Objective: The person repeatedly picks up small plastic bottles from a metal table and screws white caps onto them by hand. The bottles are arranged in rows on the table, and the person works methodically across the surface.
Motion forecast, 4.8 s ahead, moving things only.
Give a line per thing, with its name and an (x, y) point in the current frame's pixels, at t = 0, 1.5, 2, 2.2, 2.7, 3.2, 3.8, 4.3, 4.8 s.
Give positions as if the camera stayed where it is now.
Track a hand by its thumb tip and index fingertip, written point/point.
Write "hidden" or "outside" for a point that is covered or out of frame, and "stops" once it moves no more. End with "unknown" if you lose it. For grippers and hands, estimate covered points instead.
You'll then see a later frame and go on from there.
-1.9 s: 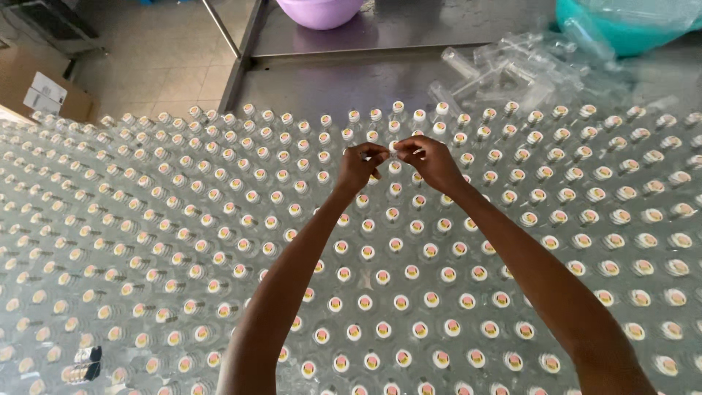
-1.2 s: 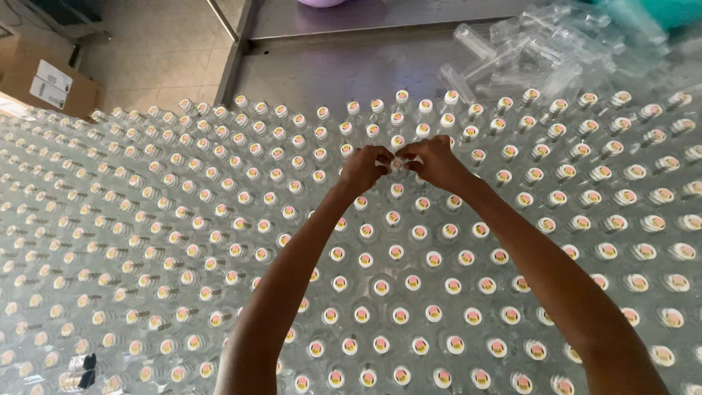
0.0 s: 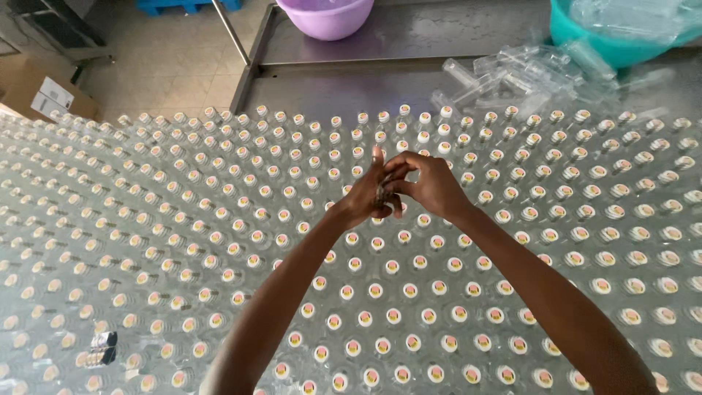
bunch of clear plastic cap seals: (383, 196) hidden hidden hidden (400, 151) (349, 183) (396, 218) (415, 225) (426, 188)
clear plastic cap seal: (386, 184) (422, 151) (420, 158) (420, 158) hidden hidden hidden hidden hidden
clear plastic cap seal: hidden hidden hidden hidden hidden hidden (398, 208) (427, 204) (444, 158)
left hand: (373, 150)/(410, 161) (418, 154)/(421, 149) (413, 165)/(414, 158) (417, 160)/(415, 148) (404, 118)/(416, 127) (344, 155)/(361, 161) (386, 173)/(426, 189) (429, 185)/(445, 208) (444, 165)/(440, 157)
right hand: (386, 189)/(385, 169) (427, 149)/(425, 143) (432, 161)/(425, 150) (436, 151)/(427, 143) (428, 133)/(424, 128) (414, 177)/(419, 158) (400, 213)/(398, 193) (437, 205)/(433, 191) (462, 159)/(454, 148)

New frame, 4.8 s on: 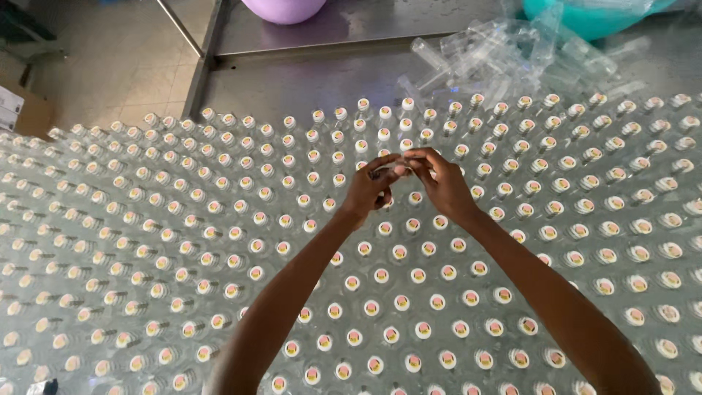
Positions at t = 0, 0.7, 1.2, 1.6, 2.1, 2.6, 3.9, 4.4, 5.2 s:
bunch of clear plastic cap seals: (382, 195) hidden hidden hidden hidden (358, 163) (340, 242) (351, 221) hidden
clear plastic cap seal: (398, 162) (408, 127) (405, 134) (406, 144) (405, 144) hidden hidden hidden hidden
clear plastic cap seal: hidden hidden hidden hidden hidden hidden (343, 229) (382, 186) (402, 112)
left hand: (399, 170)/(396, 159) (401, 134)/(401, 127) (399, 139)/(404, 133) (397, 148)/(404, 140) (395, 152)/(396, 142) (346, 130)/(375, 148) (330, 194)/(377, 204) (366, 194)/(376, 192) (401, 120)/(402, 111)
right hand: (415, 164)/(407, 152) (415, 129)/(413, 119) (413, 133)/(409, 128) (415, 142)/(411, 136) (406, 151)/(406, 135) (368, 168)/(369, 143) (348, 233)/(343, 221) (391, 189)/(390, 170) (407, 110)/(403, 97)

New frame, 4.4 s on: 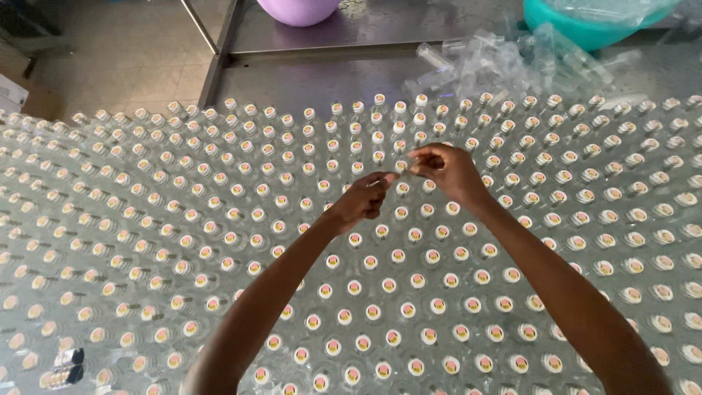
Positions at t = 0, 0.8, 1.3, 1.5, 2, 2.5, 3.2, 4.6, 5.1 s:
bunch of clear plastic cap seals: (373, 202) hidden hidden hidden hidden hidden hidden (374, 188) (321, 300)
clear plastic cap seal: (404, 169) (417, 107) (421, 104) (423, 102) (423, 102) (419, 109) (418, 116) hidden hidden
clear plastic cap seal: hidden hidden hidden hidden hidden hidden hidden (377, 177) (342, 278)
left hand: (388, 176)/(396, 177) (415, 116)/(416, 107) (421, 109)/(418, 107) (421, 106)/(418, 103) (419, 108)/(418, 101) (415, 113)/(414, 108) (414, 124)/(412, 117) (366, 138)/(407, 148) (339, 279)/(347, 258)
right hand: (412, 172)/(411, 154) (423, 104)/(420, 92) (423, 100)/(427, 89) (425, 99)/(426, 90) (425, 104)/(427, 92) (426, 106)/(423, 98) (422, 118)/(421, 108) (383, 183)/(380, 162) (349, 284)/(344, 275)

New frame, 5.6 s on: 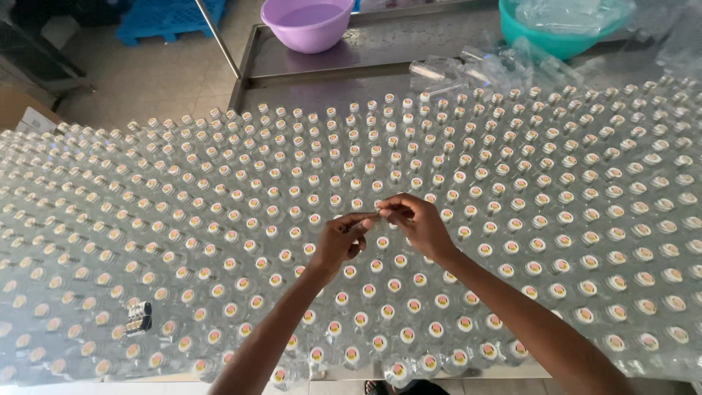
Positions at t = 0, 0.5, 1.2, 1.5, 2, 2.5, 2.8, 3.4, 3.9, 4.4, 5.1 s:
bunch of clear plastic cap seals: (354, 244) hidden hidden hidden hidden hidden (356, 142) (371, 170) (389, 148) hidden hidden
clear plastic cap seal: (378, 215) (394, 152) (390, 115) (390, 122) (390, 127) hidden hidden hidden hidden hidden hidden
clear plastic cap seal: hidden hidden hidden hidden hidden hidden hidden (374, 157) (414, 118) (411, 96) (408, 111)
left hand: (368, 223)/(374, 216) (389, 155)/(388, 153) (387, 119)/(388, 116) (387, 124)/(388, 121) (387, 135)/(384, 127) (370, 126)/(371, 123) (344, 112)/(366, 122) (364, 131)/(393, 149) (403, 127)/(406, 126) (409, 102)/(407, 97) (406, 113)/(406, 110)
right hand: (382, 211)/(381, 205) (395, 154)/(395, 141) (393, 114)/(390, 106) (391, 121)/(386, 114) (398, 126)/(391, 119) (402, 128)/(393, 126) (378, 134)/(374, 125) (377, 153)/(378, 145) (421, 109)/(422, 101) (414, 92)/(413, 86) (413, 107)/(412, 104)

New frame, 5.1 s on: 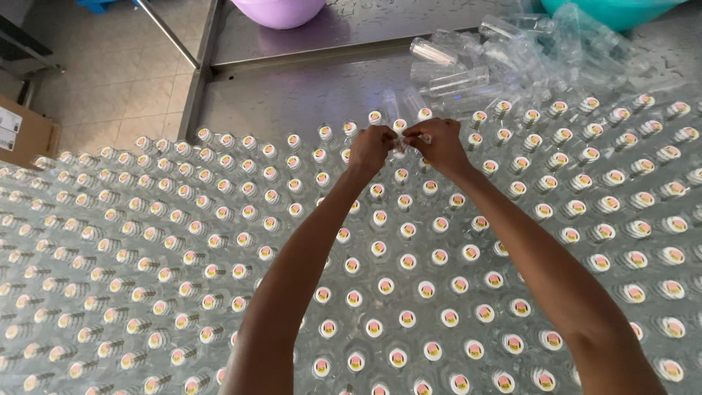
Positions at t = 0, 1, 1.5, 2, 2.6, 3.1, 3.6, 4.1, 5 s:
bunch of clear plastic cap seals: hidden (379, 174) (352, 199) hidden hidden hidden hidden (381, 111) hidden
clear plastic cap seal: hidden hidden (387, 165) (397, 112) (396, 109) (396, 118) (395, 118) hidden hidden
left hand: (396, 144)/(396, 138) (362, 124)/(406, 146) (361, 158)/(383, 159) (398, 120)/(395, 110) (395, 112)/(394, 107) (391, 125)/(392, 113) (390, 127)/(388, 114) (371, 70)/(387, 79) (423, 96)/(418, 83)
right hand: (405, 139)/(404, 134) (379, 174)/(380, 144) (389, 173)/(394, 149) (397, 117)/(402, 103) (402, 109)/(402, 102) (406, 126)/(404, 110) (402, 128)/(398, 110) (384, 105)/(381, 92) (426, 91)/(428, 84)

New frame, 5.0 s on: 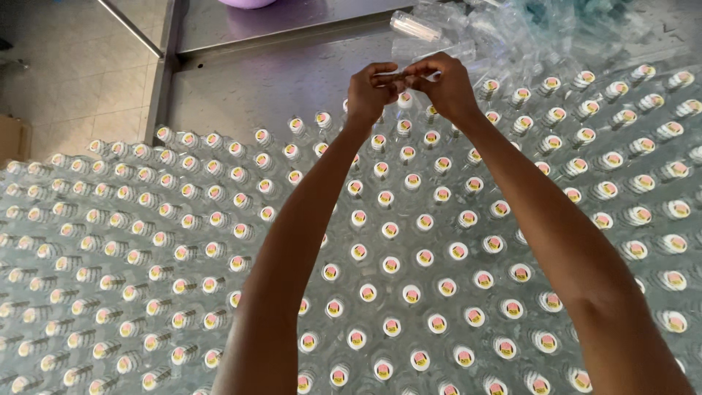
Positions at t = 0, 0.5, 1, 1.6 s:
clear plastic cap seal: (401, 77) (401, 86) (402, 99) hidden
left hand: (402, 85)/(396, 69) (393, 87)/(394, 72) (398, 109)/(399, 89) (375, 114)/(364, 72)
right hand: (404, 79)/(406, 71) (405, 85)/(405, 78) (411, 101)/(406, 90) (406, 106)/(393, 96)

